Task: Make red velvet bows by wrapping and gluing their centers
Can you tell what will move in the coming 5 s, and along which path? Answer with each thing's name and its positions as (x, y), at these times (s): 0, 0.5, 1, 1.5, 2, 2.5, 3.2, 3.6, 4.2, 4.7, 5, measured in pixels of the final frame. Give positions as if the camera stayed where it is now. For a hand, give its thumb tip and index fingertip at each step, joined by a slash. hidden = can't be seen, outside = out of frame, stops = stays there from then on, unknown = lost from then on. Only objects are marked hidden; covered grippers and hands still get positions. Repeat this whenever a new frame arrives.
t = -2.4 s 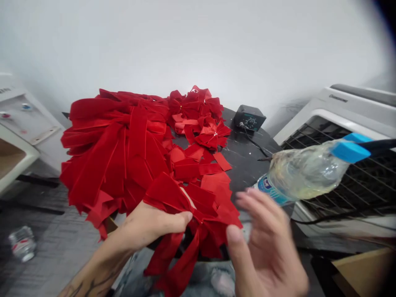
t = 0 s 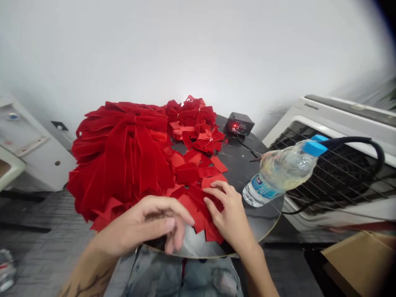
red velvet bow: (210, 139) (210, 139) (212, 135) (203, 86) (185, 179) (194, 206) (195, 213) (197, 211) (192, 214) (192, 216) (201, 215)
short red velvet strip: (201, 198) (201, 197) (210, 188) (231, 198) (227, 194) (222, 226) (219, 228) (224, 228) (225, 225) (219, 226) (215, 233)
left hand: (181, 222)/(193, 228) (219, 142)/(217, 148) (212, 135)/(207, 129) (204, 100)/(199, 91) (201, 174)/(193, 180) (213, 216)/(203, 197) (221, 246)/(207, 209) (218, 220)/(209, 213) (215, 215)/(206, 211) (216, 216)/(207, 215) (233, 249)/(213, 219)
right hand: (209, 199)/(203, 194) (214, 195)/(209, 196) (223, 191)/(216, 192) (233, 191)/(229, 190) (242, 204)/(242, 200) (234, 237)/(238, 222) (232, 235)/(237, 239) (235, 232)/(241, 236) (232, 231)/(238, 218) (226, 225)/(223, 234) (226, 228)/(222, 236)

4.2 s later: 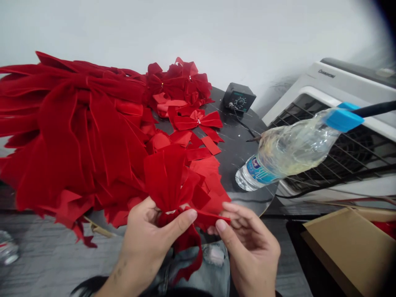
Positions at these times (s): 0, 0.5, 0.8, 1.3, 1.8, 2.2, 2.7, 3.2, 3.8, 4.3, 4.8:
red velvet bow: (170, 206) (169, 211) (180, 209) (193, 212) (193, 209) (194, 210) (194, 217) (197, 212) (191, 225) (190, 229) (188, 248)
short red velvet strip: (209, 218) (202, 220) (196, 229) (194, 217) (192, 211) (193, 212) (192, 222) (195, 215) (192, 227) (191, 231) hidden
left hand: (198, 207)/(188, 202) (198, 210)/(188, 208) (215, 254)/(196, 212) (197, 214)/(200, 211) (182, 207)/(173, 217) (184, 210)/(168, 222) (179, 221)/(163, 234) (188, 212)/(185, 208) (201, 235)/(199, 206) (199, 237)/(198, 216) (200, 246)/(194, 214)
right hand: (218, 222)/(225, 209) (211, 218)/(207, 227) (211, 221)/(205, 230) (201, 214)/(198, 222) (201, 212)/(200, 222) (202, 210)/(204, 216) (201, 213)/(203, 219) (203, 213)/(207, 223) (195, 225)/(192, 229) (192, 225)/(196, 225) (189, 249)/(184, 241)

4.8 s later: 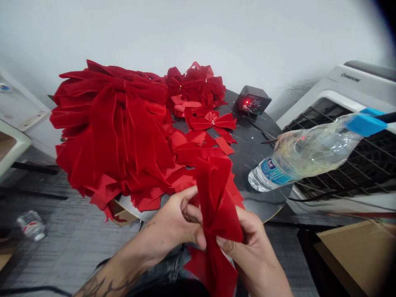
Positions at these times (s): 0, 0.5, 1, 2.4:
red velvet bow: (212, 227) (199, 209) (206, 208) (212, 206)
left hand: (220, 228)/(211, 204) (196, 213)/(206, 204) (220, 231)/(220, 230) (214, 210)/(207, 205)
right hand: (212, 228)/(206, 223) (208, 209)/(202, 203) (214, 202)/(211, 205) (223, 199)/(222, 210)

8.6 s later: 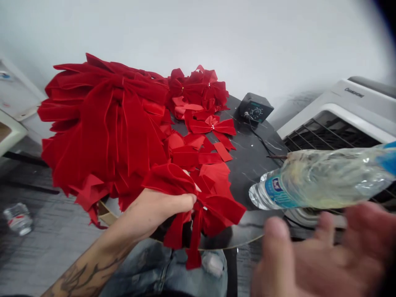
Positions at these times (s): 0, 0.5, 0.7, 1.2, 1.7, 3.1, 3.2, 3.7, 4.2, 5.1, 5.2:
red velvet bow: (198, 198) (195, 216) (199, 225) (198, 221) hidden (114, 84) stops
red velvet bow: (212, 126) (212, 126) (212, 126) (212, 126) (212, 126) (205, 121) (208, 122) (213, 88) hidden (169, 183) (173, 182)
short red velvet strip: hidden hidden hidden hidden hidden (201, 192) (201, 192) (201, 192) (206, 191) (214, 191) (217, 186)
left hand: (198, 197)/(191, 203) (203, 238)/(203, 203) (203, 246)/(202, 206) (187, 240)/(189, 216) (183, 268)/(206, 264) (167, 223)/(184, 235) (164, 223)/(180, 234) (149, 209)/(160, 210) (131, 248)/(137, 168) (183, 197)/(173, 157) (187, 199)/(177, 158)

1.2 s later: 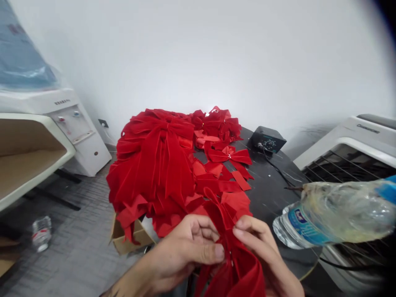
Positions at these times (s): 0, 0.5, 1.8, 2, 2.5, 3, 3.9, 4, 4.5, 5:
red velvet bow: (229, 246) (292, 129) (165, 125) stops
red velvet bow: (229, 156) (229, 156) (225, 150) (228, 151) (236, 129) (185, 238) (205, 204) (208, 203) (208, 206) (208, 213)
short red velvet strip: hidden hidden (228, 217) (228, 217) (228, 217) (232, 217) (241, 218) (243, 213) (235, 228) (234, 239)
left hand: (227, 257)/(222, 238) (225, 285)/(242, 292) (208, 240)/(220, 255) (206, 238)/(218, 253) (196, 223)/(201, 227) (189, 253)/(192, 190) (218, 218)/(204, 182) (221, 221)/(206, 183) (224, 215)/(212, 190) (229, 227)/(214, 198)
right hand: (230, 257)/(235, 236) (255, 126)/(285, 88) (222, 151)/(227, 147) (226, 144)/(231, 139) (232, 129)/(234, 125) (183, 264)/(179, 225) (240, 220)/(237, 218) (246, 218)/(241, 213) (241, 238)/(232, 228) (244, 257)/(246, 244)

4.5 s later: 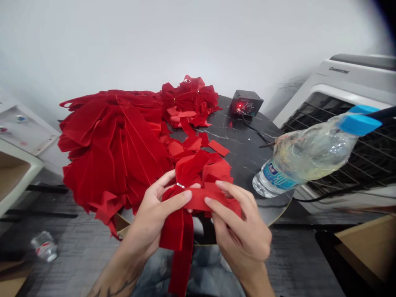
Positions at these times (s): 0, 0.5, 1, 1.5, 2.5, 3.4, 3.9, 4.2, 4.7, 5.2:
red velvet bow: (181, 186) (183, 194) (183, 194) (187, 198) (189, 203) (185, 203) (186, 206) (186, 207) (188, 206) (203, 201)
short red velvet strip: (209, 200) (208, 211) (208, 209) (211, 204) (217, 211) (219, 209) (217, 210) (218, 211) (216, 209) (197, 203)
left hand: (196, 191)/(187, 169) (202, 201)/(190, 176) (202, 200)/(192, 179) (202, 208)/(194, 179) (207, 211)/(195, 186) (208, 200)/(197, 183) (209, 208)/(202, 187) (208, 208)/(201, 189) (211, 211)/(203, 188) (202, 201)/(209, 210)
right hand: (218, 206)/(204, 201) (222, 222)/(218, 212) (224, 218)/(228, 213) (225, 214)/(229, 211) (230, 218)/(235, 217) (234, 211)/(244, 206) (230, 212)/(236, 204) (225, 217)/(228, 198) (226, 210)/(227, 206) (208, 205)/(210, 204)

